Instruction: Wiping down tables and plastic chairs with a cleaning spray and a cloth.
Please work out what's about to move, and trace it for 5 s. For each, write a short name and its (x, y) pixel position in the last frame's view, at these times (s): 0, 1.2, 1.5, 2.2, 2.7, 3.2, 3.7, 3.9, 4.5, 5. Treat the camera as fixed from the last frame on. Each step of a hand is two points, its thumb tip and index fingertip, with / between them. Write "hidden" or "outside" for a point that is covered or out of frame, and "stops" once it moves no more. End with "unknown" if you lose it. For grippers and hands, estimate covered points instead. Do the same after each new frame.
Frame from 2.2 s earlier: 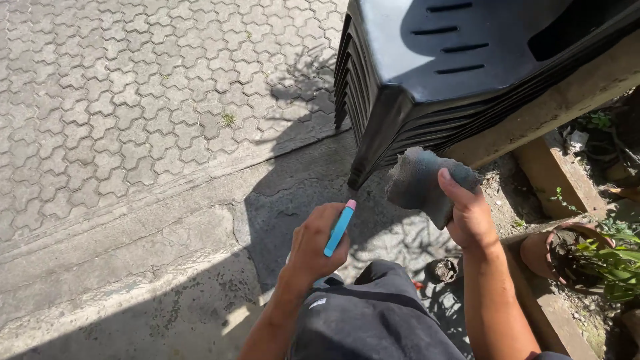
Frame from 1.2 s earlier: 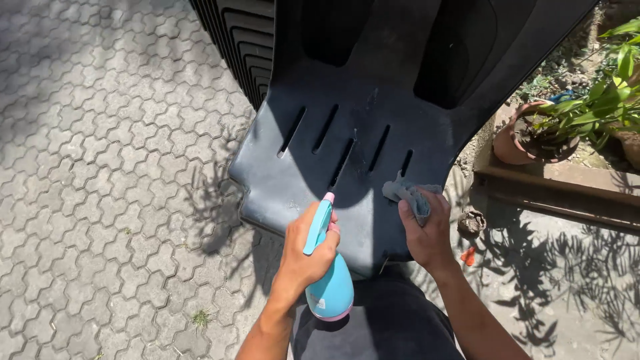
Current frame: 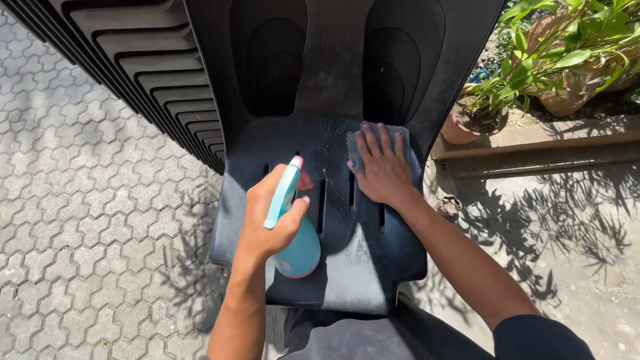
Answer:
blue spray bottle with pink nozzle: (293, 232) (241, 185) (230, 189) (242, 195) (218, 294) (225, 295) (280, 280) (298, 280) (295, 271) (261, 224)
gray cleaning cloth: (378, 147) (354, 147) (297, 148) (280, 144) (281, 137) (332, 203) (338, 284) (388, 218) (376, 254) (284, 187)
left hand: (304, 202)/(307, 182) (246, 162)/(250, 139) (226, 168)/(225, 143) (255, 186)/(257, 154) (207, 300)/(219, 261) (218, 298)/(224, 269) (271, 277)/(284, 247) (291, 279)/(307, 242) (296, 256)/(309, 231) (251, 215)/(266, 169)
right hand: (351, 168)/(358, 135) (342, 171)/(335, 137) (282, 176)/(278, 137) (260, 176)/(256, 135) (255, 166)/(263, 126) (337, 237)/(313, 203) (359, 319)/(320, 294) (380, 249)/(367, 214) (373, 292)/(353, 253) (285, 248)/(257, 213)

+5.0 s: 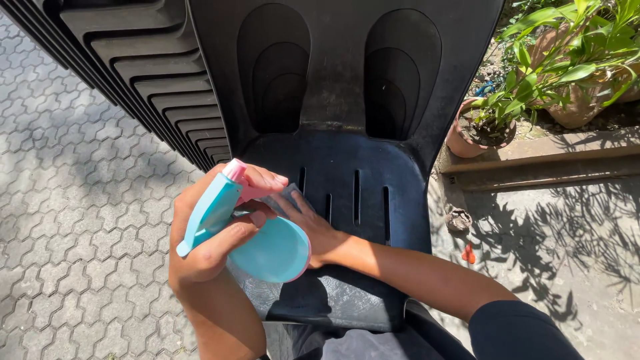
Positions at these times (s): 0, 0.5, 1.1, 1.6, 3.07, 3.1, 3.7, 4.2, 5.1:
blue spray bottle with pink nozzle: (256, 240) (235, 222) (204, 233) (216, 244) (347, 195) (346, 195) (354, 207) (360, 200) (350, 200)
gray cleaning cloth: (286, 201) (312, 150) (314, 154) (307, 260) (400, 195) (400, 196) (406, 195) (408, 193) (433, 99)
left hand: (246, 231)/(261, 186) (225, 201)/(228, 172) (195, 215)/(197, 184) (210, 243)/(222, 212) (366, 162)/(383, 126) (366, 163)/(383, 124) (388, 167)/(398, 151) (385, 159)/(397, 139) (370, 162)/(383, 136)
right hand: (287, 261)/(260, 227) (291, 172)/(294, 137) (304, 180)/(296, 149) (313, 297)/(286, 266) (395, 224)/(391, 193) (395, 223)/(391, 193) (396, 224)/(391, 193) (397, 221)/(389, 188) (443, 126)/(425, 91)

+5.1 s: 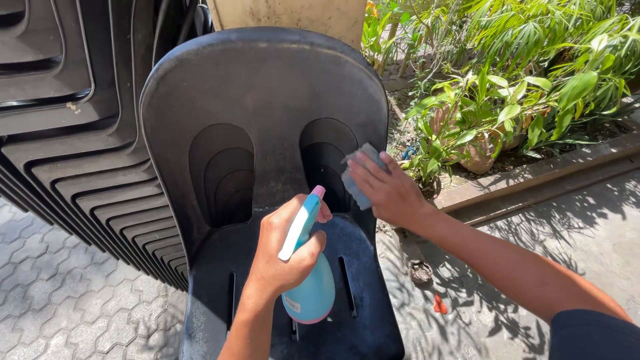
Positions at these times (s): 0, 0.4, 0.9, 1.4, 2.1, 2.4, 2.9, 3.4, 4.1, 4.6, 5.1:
blue spray bottle with pink nozzle: (307, 277) (311, 262) (271, 260) (258, 259) (240, 255) (238, 249) (260, 257) (252, 253) (160, 278) (164, 278) (156, 276)
gray cleaning cloth: (362, 175) (360, 123) (339, 68) (305, 47) (274, 83) (279, 181) (290, 206) (326, 93) (165, 102) (280, 51) (184, 201)
left hand: (318, 239)/(325, 215) (316, 224)/(320, 199) (274, 218)/(277, 196) (257, 213)/(260, 206) (235, 216)/(237, 197) (235, 209)/(238, 188) (260, 218)/(260, 197) (249, 213)/(250, 194) (145, 244)/(137, 224) (141, 244)/(135, 224) (137, 243)/(131, 224)
right hand: (376, 195)/(354, 171) (372, 155)/(350, 115) (324, 95)/(327, 52) (292, 74)/(292, 25) (268, 106)/(256, 75) (281, 210)/(261, 192) (293, 231)/(278, 214) (330, 122)/(306, 86) (164, 130)/(139, 95) (256, 67)/(269, 32) (164, 231)/(187, 184)

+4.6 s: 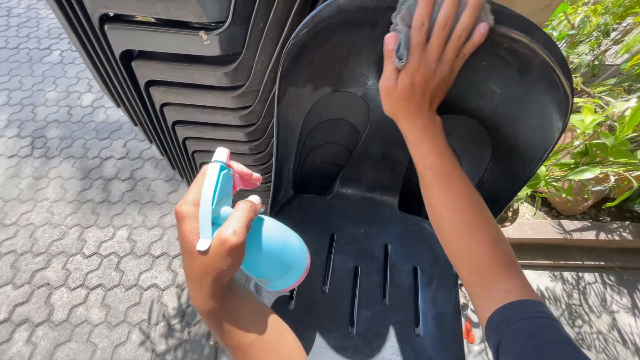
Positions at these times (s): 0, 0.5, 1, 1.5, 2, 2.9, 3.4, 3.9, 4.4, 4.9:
blue spray bottle with pink nozzle: (262, 242) (252, 234) (296, 239) (442, 340) outside outside outside outside outside outside
gray cleaning cloth: (435, 22) (278, 160) (302, 234) (428, 338) (438, 349) outside outside outside outside outside
left hand: (249, 201)/(248, 178) (242, 196)/(239, 175) (290, 199)/(288, 165) (459, 301)/(471, 278) outside/(450, 335) outside outside outside outside outside
right hand: (399, 34)/outside (252, 183)/(285, 143) (289, 288)/(284, 242) outside/(417, 329) outside/(424, 338) outside outside outside outside outside

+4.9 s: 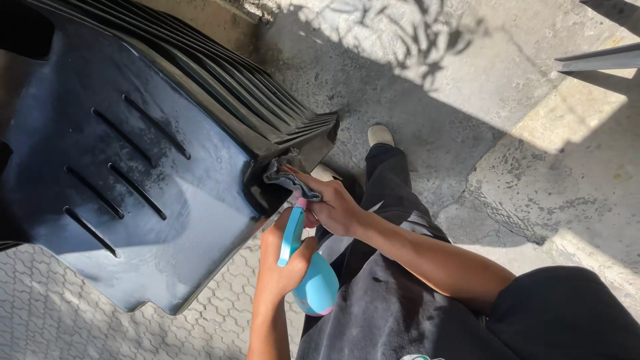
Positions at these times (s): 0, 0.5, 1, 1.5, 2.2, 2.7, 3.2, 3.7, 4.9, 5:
blue spray bottle with pink nozzle: (311, 273) (338, 222) (341, 221) (316, 261) (272, 315) (253, 346) (233, 350) (231, 351) (255, 332) (255, 332)
gray cleaning cloth: (287, 176) (324, 150) (331, 139) (272, 172) (232, 190) (222, 218) (167, 285) (176, 227) (191, 277) (211, 259)
left hand: (310, 241)/(311, 219) (337, 192)/(341, 181) (338, 196)/(340, 185) (310, 236)/(306, 216) (249, 300)/(238, 279) (235, 329)/(226, 314) (218, 335)/(210, 319) (215, 335)/(204, 321) (236, 315)/(232, 306) (239, 314)/(233, 306)
right hand: (312, 204)/(287, 168) (322, 159)/(322, 155) (330, 139)/(328, 141) (272, 170)/(276, 183) (261, 231)/(224, 219) (261, 232)/(213, 234) (201, 293)/(158, 296) (184, 243)/(167, 214) (211, 288)/(200, 278) (228, 270)/(216, 261)

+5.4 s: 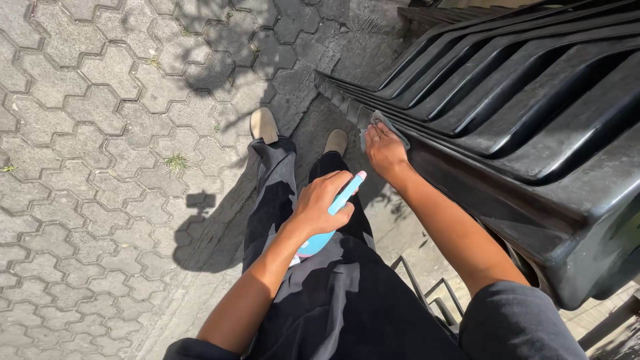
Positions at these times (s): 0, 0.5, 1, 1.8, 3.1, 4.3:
blue spray bottle with pink nozzle: (321, 232) (364, 246) (394, 249) (457, 268) (560, 326) (611, 199)
gray cleaning cloth: (383, 130) (545, 239) (520, 203) outside (627, 239) outside
black plastic chair: (605, 230) (605, 230) (605, 230) (605, 230) outside outside
left hand: (347, 206)/(350, 192) (408, 230)/(420, 215) (442, 237)/(455, 222) (511, 251)/(529, 232) (608, 303)/outside outside
right hand: (372, 149)/(372, 132) (532, 269)/(510, 225) (499, 229)/(491, 201) (632, 107)/(632, 123) (630, 248)/(636, 251) outside

